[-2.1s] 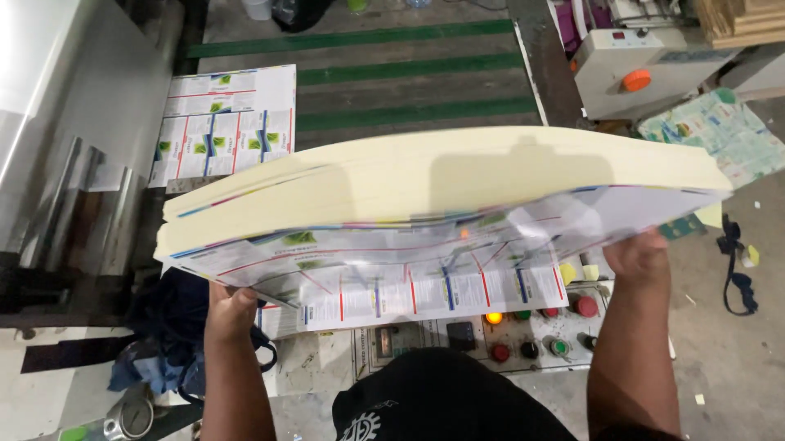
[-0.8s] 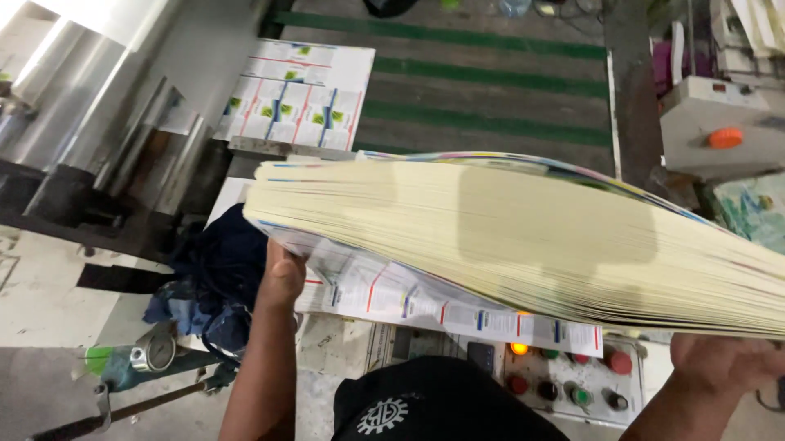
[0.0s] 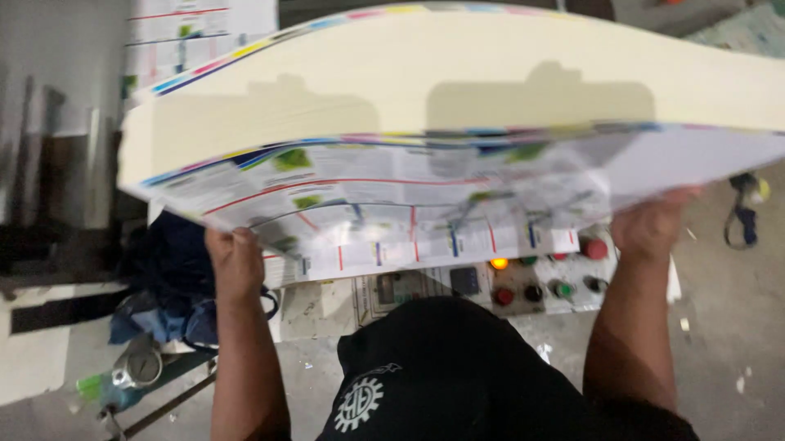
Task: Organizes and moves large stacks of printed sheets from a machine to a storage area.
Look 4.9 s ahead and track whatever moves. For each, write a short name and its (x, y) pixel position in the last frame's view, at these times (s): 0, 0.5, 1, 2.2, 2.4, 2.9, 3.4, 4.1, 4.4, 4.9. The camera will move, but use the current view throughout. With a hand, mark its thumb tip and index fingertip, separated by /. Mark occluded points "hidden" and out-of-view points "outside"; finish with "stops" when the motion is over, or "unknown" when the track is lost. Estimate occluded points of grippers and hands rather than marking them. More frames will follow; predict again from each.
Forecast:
thick stack of printed label sheets: (442, 141) (451, 181) (438, 168) (415, 172) (405, 169) (394, 164) (395, 162) (404, 161) (395, 161) (384, 165)
left hand: (238, 228)/(238, 195) (235, 220)/(230, 187) (228, 222)/(229, 192) (268, 182)/(277, 192) (288, 170)/(291, 194) (292, 166)/(297, 187) (294, 163)/(296, 182) (290, 163)/(291, 178) (292, 159)/(295, 178) (284, 161)/(290, 176)
right hand: (695, 198)/(676, 139) (677, 224)/(660, 153) (665, 221)/(633, 161) (586, 154)/(581, 169) (548, 142)/(557, 161) (618, 197)/(615, 192) (569, 238)/(586, 223) (577, 263)/(598, 270) (576, 278)/(576, 263) (561, 279)/(552, 264)

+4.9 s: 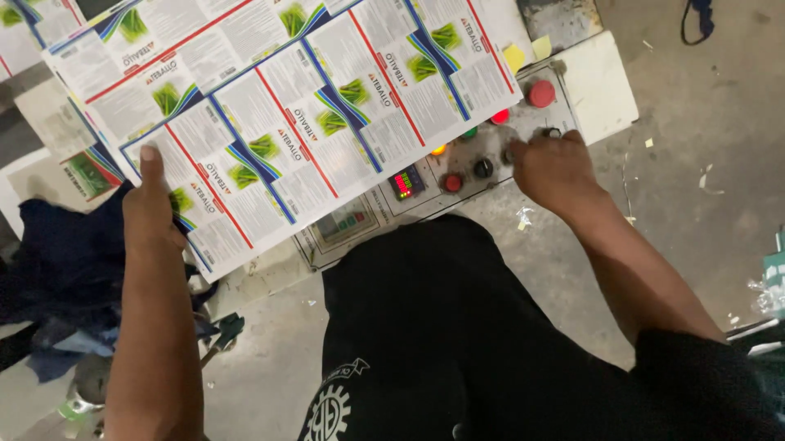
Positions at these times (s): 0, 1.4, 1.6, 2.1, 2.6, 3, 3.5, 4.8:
thick stack of printed label sheets: (282, 98) (283, 94) (293, 94) (377, 101) (405, 106) (370, 134) (342, 150) (342, 150)
left hand: (147, 147)/(174, 156) (155, 148)/(164, 178) (136, 157)/(159, 178) (434, 136)/(395, 126) (524, 42)/(483, 49) (502, 3)/(435, 22) (471, 48)/(457, 48) outside
right hand: (526, 166)/(513, 150) (469, 74)/(491, 32) (476, 76)/(497, 34) (623, 168)/(633, 124) (748, 140)/(737, 117) (778, 26)/(752, 15) outside outside

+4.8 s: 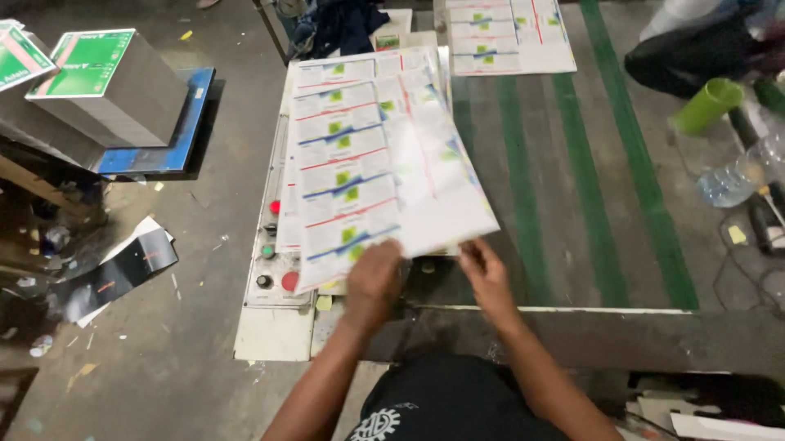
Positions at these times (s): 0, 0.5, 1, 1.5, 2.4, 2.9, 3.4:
single printed label sheet: (386, 172) (406, 129) (515, 124) (516, 98) (515, 25) stops
left hand: (392, 262)/(397, 246) (276, 252)/(265, 239) (226, 270)/(209, 280) (222, 280)/(205, 279) (216, 288)/(201, 286) (218, 286)/(204, 284) (371, 227)/(346, 197)
right hand: (463, 256)/(468, 239) (525, 270)/(525, 266) (560, 257)/(557, 257) (542, 249)/(537, 251) (529, 229)/(521, 238) (508, 240)/(501, 246) (503, 245)/(496, 248)

